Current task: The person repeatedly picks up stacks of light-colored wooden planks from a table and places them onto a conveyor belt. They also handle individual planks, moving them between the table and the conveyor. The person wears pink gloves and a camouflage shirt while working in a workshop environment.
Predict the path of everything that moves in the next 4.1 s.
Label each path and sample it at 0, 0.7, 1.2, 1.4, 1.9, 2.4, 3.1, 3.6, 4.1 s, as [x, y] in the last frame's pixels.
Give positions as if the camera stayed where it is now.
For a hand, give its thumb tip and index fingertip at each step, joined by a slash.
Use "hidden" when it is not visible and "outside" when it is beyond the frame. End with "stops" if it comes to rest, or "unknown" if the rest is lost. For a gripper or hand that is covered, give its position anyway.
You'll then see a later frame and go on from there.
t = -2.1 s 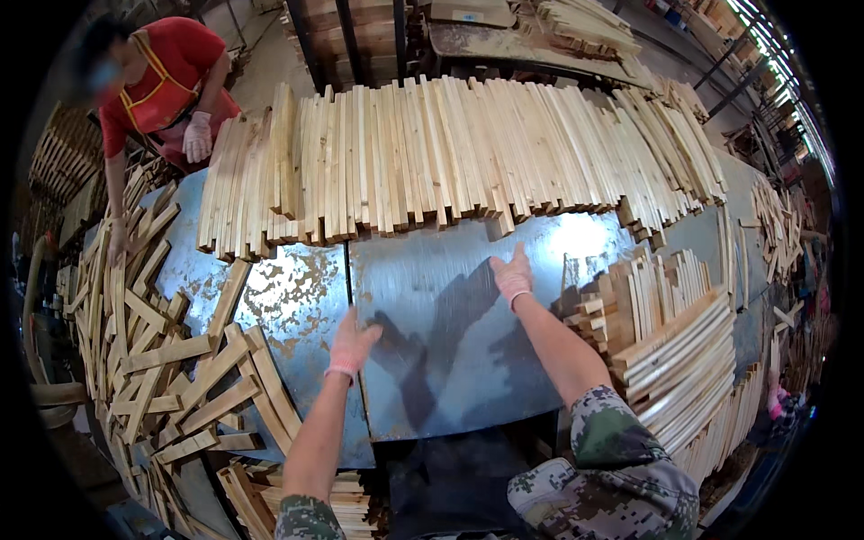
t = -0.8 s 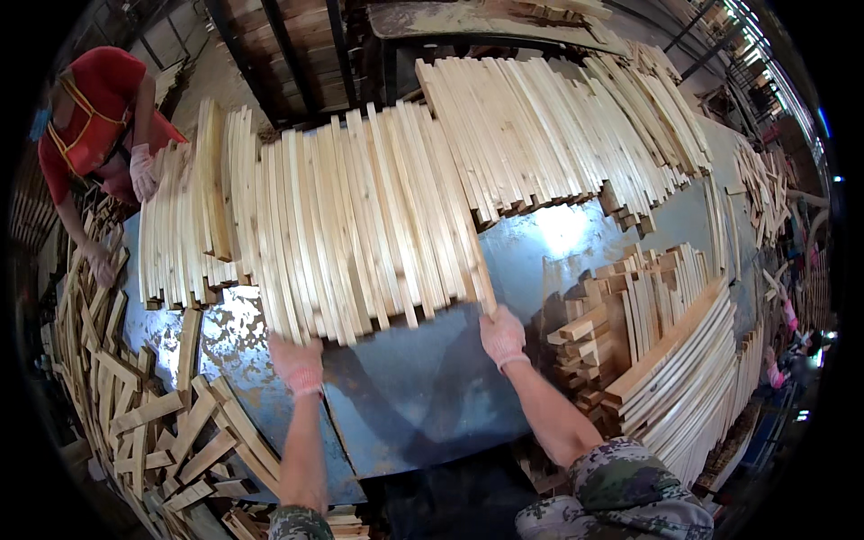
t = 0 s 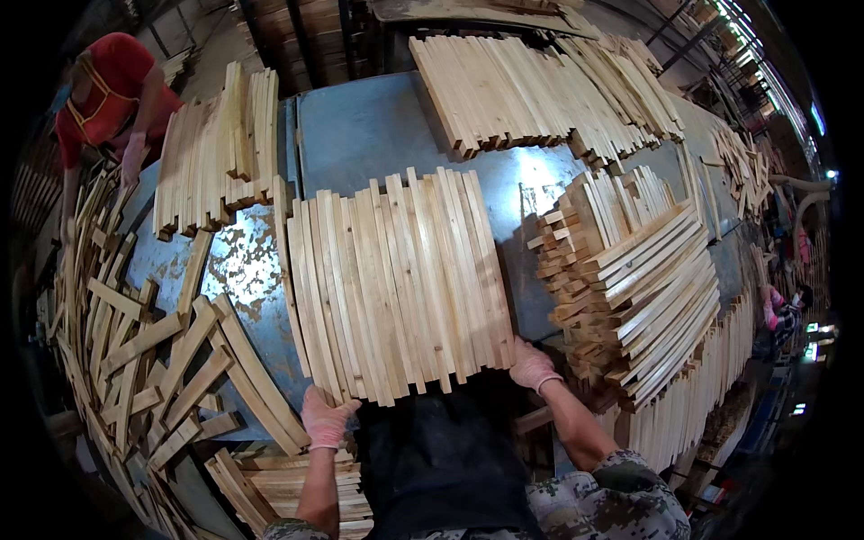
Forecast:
bundle of light wooden planks: [398, 286] [398, 287] [401, 286] [399, 298] [411, 338] [375, 386] outside outside outside
left hand: [353, 399]/[320, 390] [288, 324]/[281, 325] [293, 323]/[278, 309] [310, 329]/[302, 316] [334, 378]/[325, 355] [323, 454]/[302, 426] outside outside outside
right hand: [510, 358]/[514, 337] [509, 271]/[518, 259] [496, 275]/[507, 255] [491, 296]/[493, 279] [509, 334]/[500, 320] [497, 348]/[484, 334] outside/[313, 519] outside outside

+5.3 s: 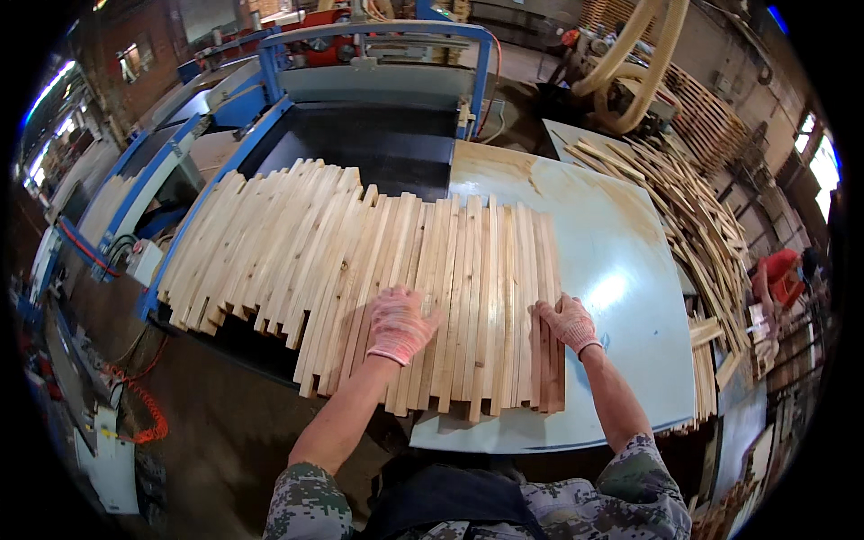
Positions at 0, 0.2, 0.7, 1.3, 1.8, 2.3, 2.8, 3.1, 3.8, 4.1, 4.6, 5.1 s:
bundle of light wooden planks: [445, 300] [450, 300] [472, 305] [518, 318] [522, 303] [526, 310] [526, 310] [526, 310] hidden hidden hidden hidden
left hand: [440, 316]/[415, 296] [447, 313]/[422, 292] [455, 296]/[424, 291] [413, 304]/[411, 298] [175, 273]/[154, 261] [152, 272]/[134, 253] [219, 370]/[232, 374] [277, 424]/[278, 424] [290, 450]/[291, 437] [322, 483]/[327, 484] [296, 479]/[306, 484] [303, 507]/[308, 509]
right hand: [540, 305]/[560, 308] [542, 305]/[560, 311] [546, 319]/[567, 303] [582, 328]/[608, 308] [473, 318]/[496, 277] [457, 324]/[485, 286] [446, 328]/[481, 295] [446, 325]/[478, 290] unknown

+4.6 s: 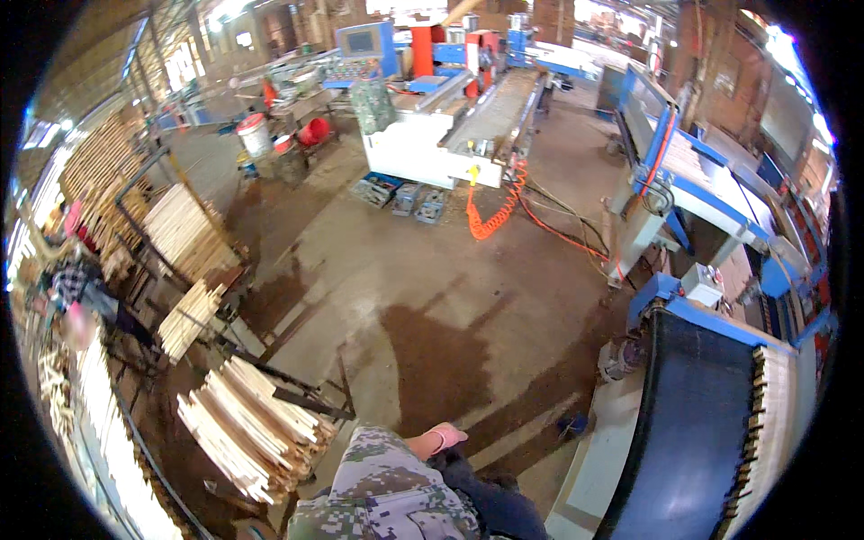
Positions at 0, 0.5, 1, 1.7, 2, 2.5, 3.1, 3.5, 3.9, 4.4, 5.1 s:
left hand: [467, 437]/[455, 439] [425, 430]/[420, 429] [419, 424]/[407, 427] [419, 415]/[412, 421] [387, 409]/[381, 413] [348, 337]/[348, 350] [305, 298]/[310, 309] [285, 259]/[289, 266] [281, 221]/[282, 223] [279, 184]/[280, 186] [303, 144]/[304, 146]
right hand: outside outside outside [643, 472]/[669, 466] [531, 442]/[532, 437] [501, 356]/[501, 352] [393, 249]/[393, 249] [379, 238]/[380, 241] [349, 184]/[353, 188] [320, 155]/[324, 159] [348, 144]/[349, 146]

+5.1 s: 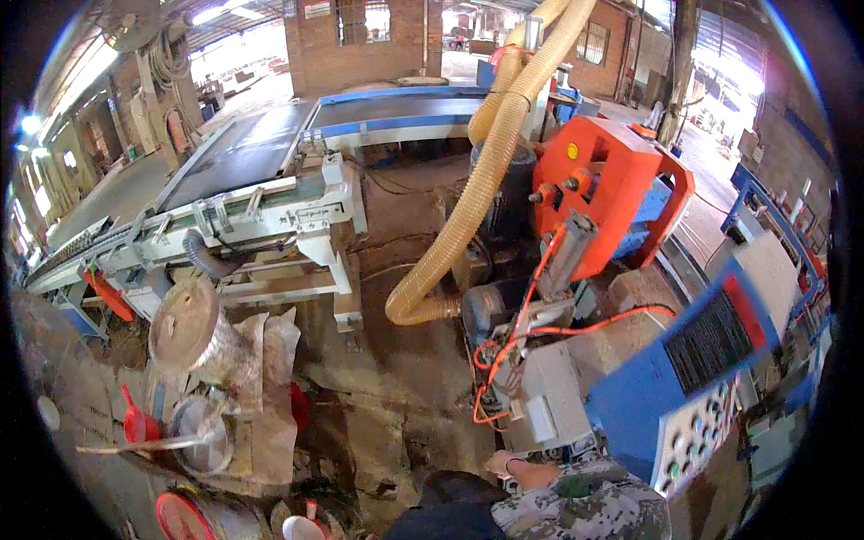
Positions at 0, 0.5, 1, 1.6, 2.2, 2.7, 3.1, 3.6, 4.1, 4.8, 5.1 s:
left hand: [376, 520]/[378, 518] [345, 418]/[346, 417] [352, 274]/[356, 280] [366, 222]/[373, 229] [404, 187]/[404, 198] [419, 171]/[419, 182] [423, 168]/[424, 182] [424, 174]/[426, 186] [444, 164]/[447, 173] stops
right hand: [498, 471]/[497, 470] [440, 388]/[443, 388] [428, 339]/[428, 336] [413, 275]/[416, 277] [426, 240]/[431, 245] [433, 234]/[439, 244] [438, 242]/[438, 244] [434, 239]/[435, 242] [454, 205]/[456, 208] [447, 205]/[449, 210] [439, 203]/[441, 206]

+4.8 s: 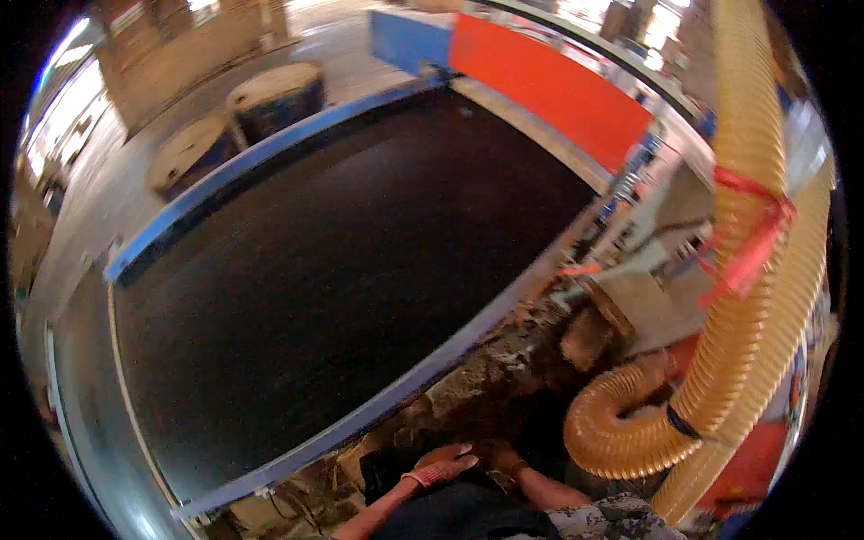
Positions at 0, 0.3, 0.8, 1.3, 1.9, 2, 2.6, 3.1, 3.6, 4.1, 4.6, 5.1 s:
left hand: [477, 458]/[472, 447] [494, 475]/[489, 467] [477, 468]/[473, 457] [468, 468]/[466, 463] [463, 464]/[460, 458] [465, 468]/[462, 462] [461, 475]/[460, 470] [465, 486]/[463, 477] [477, 490]/[475, 482] [500, 505]/[496, 491] [479, 497]/[473, 486] [510, 530]/[508, 524]
right hand: [476, 457]/[474, 446] [468, 474]/[466, 462] [480, 493]/[482, 482] [475, 511]/[477, 504] [457, 520]/[459, 515] [455, 529]/[457, 524] [447, 527]/[449, 526] [438, 539]/[443, 535] outside/[446, 534] [463, 539]/outside outside outside

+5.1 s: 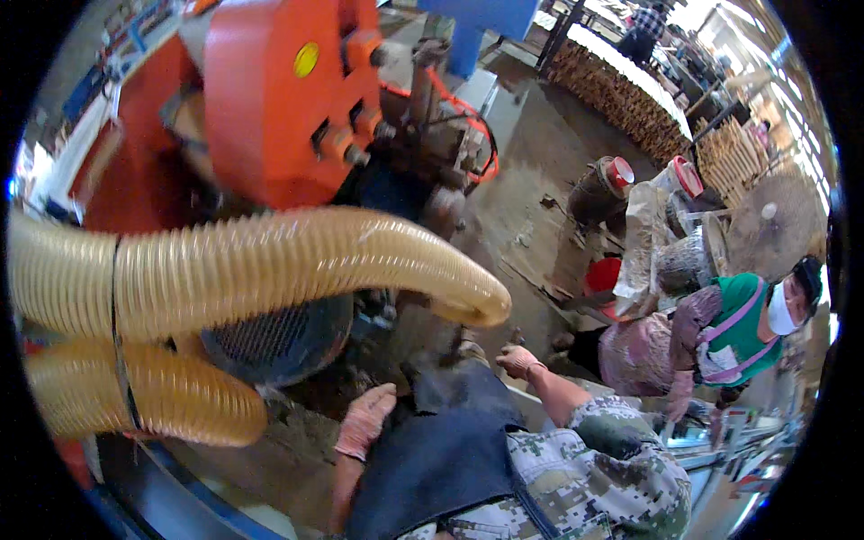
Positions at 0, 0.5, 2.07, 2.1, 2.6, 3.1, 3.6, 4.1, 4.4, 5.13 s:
left hand: [395, 398]/[394, 388] [490, 284]/[481, 282] [500, 239]/[497, 250] [501, 236]/[498, 247] [509, 163]/[500, 161] [521, 118]/[529, 122] [506, 105]/[509, 110] [493, 93]/[489, 99] [476, 76]/[470, 79] [409, 32]/[418, 35]
right hand: [499, 362]/[497, 359] [519, 303]/[519, 304] [558, 122]/[552, 124] [558, 111]/[551, 112] [516, 12]/[505, 9] outside outside outside [457, 25]/[455, 26] [414, 7]/[411, 10]

